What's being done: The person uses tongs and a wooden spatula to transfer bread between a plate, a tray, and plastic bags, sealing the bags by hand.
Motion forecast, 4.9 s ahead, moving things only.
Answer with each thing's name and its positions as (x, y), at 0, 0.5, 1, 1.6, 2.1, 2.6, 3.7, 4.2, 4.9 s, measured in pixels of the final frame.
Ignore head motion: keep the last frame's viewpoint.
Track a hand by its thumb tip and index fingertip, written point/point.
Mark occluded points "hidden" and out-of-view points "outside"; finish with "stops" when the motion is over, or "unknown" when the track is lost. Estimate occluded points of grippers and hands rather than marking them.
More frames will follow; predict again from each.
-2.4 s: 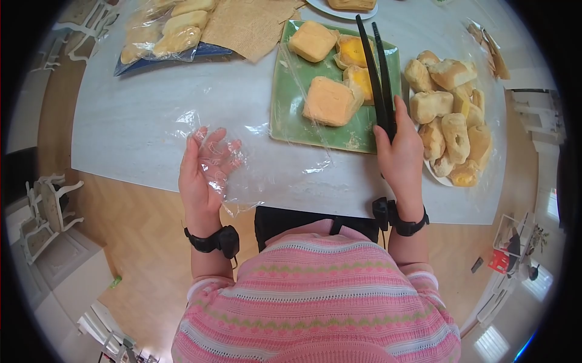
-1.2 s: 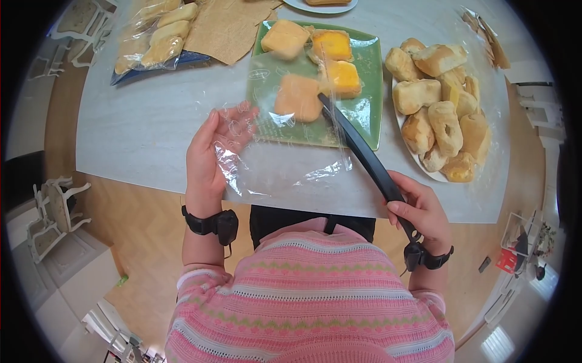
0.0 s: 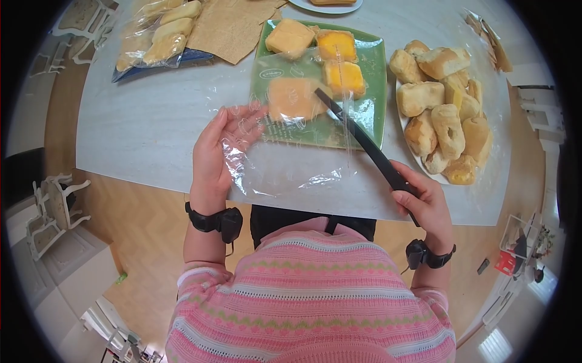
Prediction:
black tongs: (374, 152) (371, 152) (371, 153) (370, 155) (374, 158) (376, 157) (371, 155) (400, 141) (398, 139)
wooden spatula: hidden outside outside outside outside (232, 47) (236, 123) (275, 84) (307, 116)
clear zip bag: (282, 129) (243, 114) (219, 120) (224, 122) stops
plain square bread: (294, 100) (294, 99) (293, 100) (294, 100) (294, 100) (295, 99) (324, 110) (369, 83) (367, 82)
left hand: (218, 110)/(243, 108) (185, 111)/(204, 107) (180, 110)/(177, 103) (249, 3)/outside outside (187, 83)/(186, 71) (202, 162)/(202, 147) (245, 127)/(245, 105) (303, 161)/(292, 131)
right hand: (394, 194)/(391, 163) (391, 196)/(390, 165) (390, 195)/(388, 168) (388, 197)/(384, 172) (391, 199)/(386, 174) (394, 198)/(388, 173) (391, 193)/(384, 166) (409, 187)/(406, 158) (406, 184)/(402, 156)

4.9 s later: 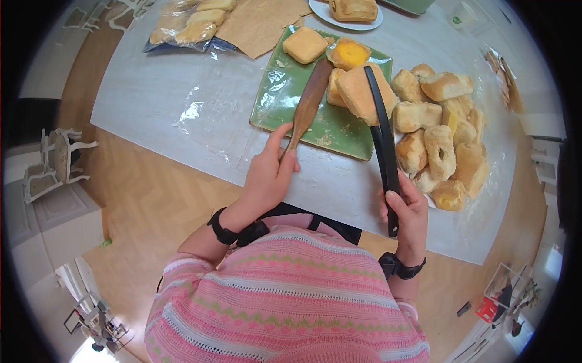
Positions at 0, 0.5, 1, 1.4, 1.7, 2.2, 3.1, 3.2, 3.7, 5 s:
black tongs: (387, 150) (375, 148) (365, 144) (340, 139) (319, 147) (309, 121) (293, 116) (298, 110) (384, 141) (387, 171)
wooden spatula: (305, 113) (305, 118) (305, 118) (305, 118) (305, 118) (305, 118) (305, 118) (305, 118) (305, 118) (289, 114)
clear zip bag: (223, 102) (223, 102) (214, 103) (212, 93) (217, 87) (226, 96) (225, 94) (228, 94) (236, 93) (256, 108)
plain square bread: (366, 93) (353, 96) (343, 93) (309, 90) (286, 107) (266, 85) (238, 79) stops
left hand: (293, 153)/(289, 125) (266, 144)/(250, 118) (247, 127)/(240, 113) (241, 109)/(240, 105) (246, 102)/(245, 96) (250, 114)/(250, 108) (243, 109)/(243, 102) (242, 106)/(243, 98) (262, 129)/(263, 116) (258, 159)/(268, 146)
right hand: (387, 193)/(388, 167) (379, 192)/(378, 166) (371, 189)/(372, 162) (352, 185)/(354, 156) (338, 184)/(337, 156) (329, 158)/(332, 132) (326, 158)/(321, 127) (327, 154)/(324, 123) (387, 195)/(392, 168) (386, 208)/(389, 185)

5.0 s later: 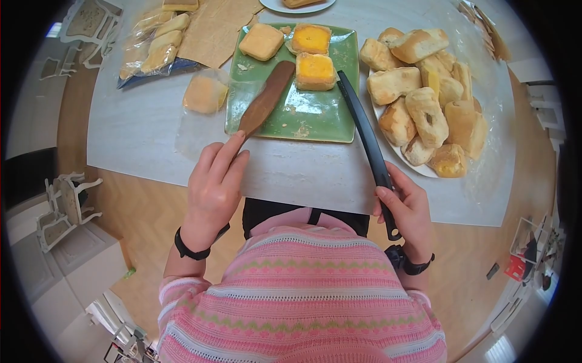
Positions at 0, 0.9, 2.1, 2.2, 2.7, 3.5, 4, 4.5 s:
black tongs: (372, 150) (364, 142) (271, 162) (264, 165) (253, 141) (265, 137) (350, 101) (337, 93)
wooden spatula: (255, 116) (272, 126) (294, 122) stops
clear zip bag: (223, 118) (223, 118) (199, 126) (195, 128) (196, 123) (196, 122) (208, 119) (215, 113)
yellow-topped square bread: (316, 72) (323, 75) (205, 130) (198, 138) (191, 130) stops
left hand: (234, 167)/(239, 153) (254, 175)/(265, 160) (203, 142)/(196, 132) (207, 143)/(202, 133) (203, 140)/(195, 129) (204, 135)/(200, 127) (229, 159)/(193, 129) (206, 153)/(205, 131)
right hand: (378, 189)/(379, 164) (374, 180)/(371, 155) (298, 193)/(288, 171) (284, 190)/(275, 168) (278, 174)/(272, 145) (304, 174)/(294, 141) (352, 146)/(358, 111) (343, 136)/(356, 98)

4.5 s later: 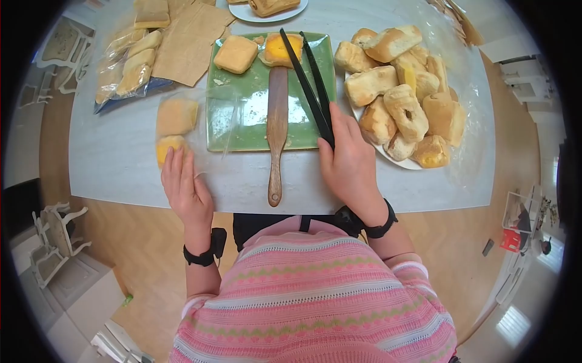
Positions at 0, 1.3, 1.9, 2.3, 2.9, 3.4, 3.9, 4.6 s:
clear zip bag: (195, 132) (182, 87) (181, 119) (187, 121) (168, 131) (165, 131) (112, 64) (113, 53)
plain square bread: (177, 117) (154, 100) (178, 162) (172, 154) (167, 151) (149, 151) (112, 100) (107, 74)
yellow-topped square bread: (170, 149) (181, 136) (228, 157) (217, 131) (197, 131) (189, 135) (139, 69) (125, 55)
left hand: (191, 174)/(188, 151) (216, 147)/(206, 124) (116, 131)/(126, 109) (110, 140)/(110, 131) (107, 153)/(121, 150) (97, 160)/(101, 159) (68, 99)/(64, 108) (88, 67)/(85, 68)
right hand: (326, 142)/(336, 104) (188, 109)/(181, 95) (169, 72)/(164, 90) (231, 63)/(203, 79) (147, 132)/(147, 102) (178, 108)/(189, 96) (175, 32)/(179, 27) (315, 117)/(303, 88)

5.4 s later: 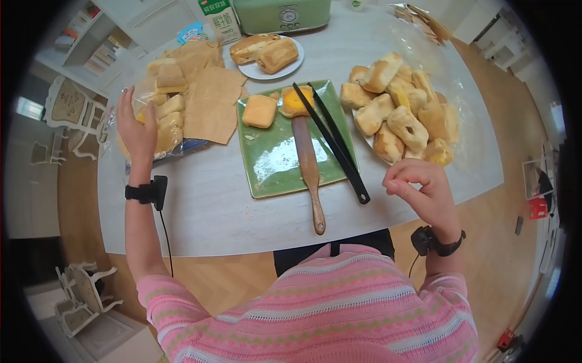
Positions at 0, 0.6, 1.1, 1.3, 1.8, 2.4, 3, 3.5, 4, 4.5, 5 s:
black tongs: (335, 143) (335, 143) (335, 143) (335, 143) (335, 143) (335, 143) (335, 143) (335, 143) (334, 134) (357, 148) (355, 155)
clear zip bag: (427, 56) (427, 56) (486, 135) (500, 139) (369, 151) (281, 173) (271, 178) (258, 160) (253, 176) (232, 132) (274, 100)
left hand: (149, 103)/(133, 87) (250, 126)/(247, 106) (271, 143)/(269, 124) (291, 160)/(287, 135) (330, 194)/(325, 158) (230, 200)/(234, 190) (284, 192)/(273, 170) (232, 183)/(229, 173) (246, 181)/(243, 175) (217, 148)/(214, 143) (272, 100)/(269, 99)
right hand: (391, 184)/(390, 184) (473, 152)/(473, 146) (466, 157)/(466, 157) (483, 157)/(483, 157) (362, 224)/(357, 213) (334, 174)/(326, 171) (303, 188)/(299, 189) (328, 171)/(322, 164) (343, 168)/(348, 140) (370, 176)/(365, 161) (370, 185)/(365, 169)

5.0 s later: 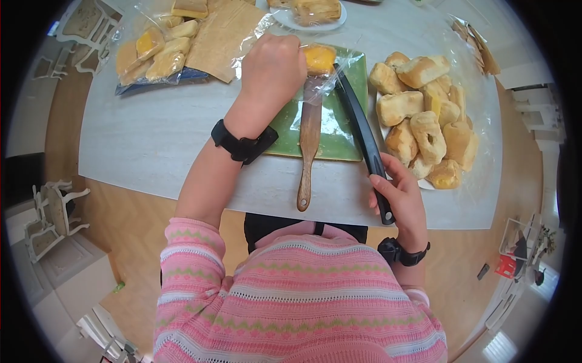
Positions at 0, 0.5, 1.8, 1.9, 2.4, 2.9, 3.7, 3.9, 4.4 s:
black tongs: (366, 141) (364, 144) (367, 128) (371, 128) (366, 137) (358, 139) (363, 134) (361, 137) (351, 134)
wooden spatula: (309, 141) (309, 141) (311, 142) (304, 143) (283, 95) (291, 100) (311, 118) stops
clear zip bag: (300, 50) (279, 55) (210, 130) (210, 130) (210, 130) (210, 130) (210, 130) (210, 130) (201, 124)
yellow-topped square bread: (318, 60) (318, 60) (318, 60) (318, 60) (318, 60) (332, 76) (345, 65) (341, 67) (345, 82)
left hand: (298, 49)/(293, 47) (262, 49)/(258, 47) (291, 176)/(305, 149) (277, 176)/(291, 148) (265, 131)/(273, 102) (271, 140)/(279, 108) (305, 152)/(306, 124) (280, 144)/(268, 119) (240, 139)/(226, 130)
right hand: (372, 178)/(372, 160) (373, 183)/(371, 164) (374, 164)/(372, 145) (375, 164)/(374, 145) (374, 169)/(373, 151) (369, 173)/(363, 153) (374, 178)/(373, 153) (373, 182)/(371, 155) (364, 179)/(361, 152)

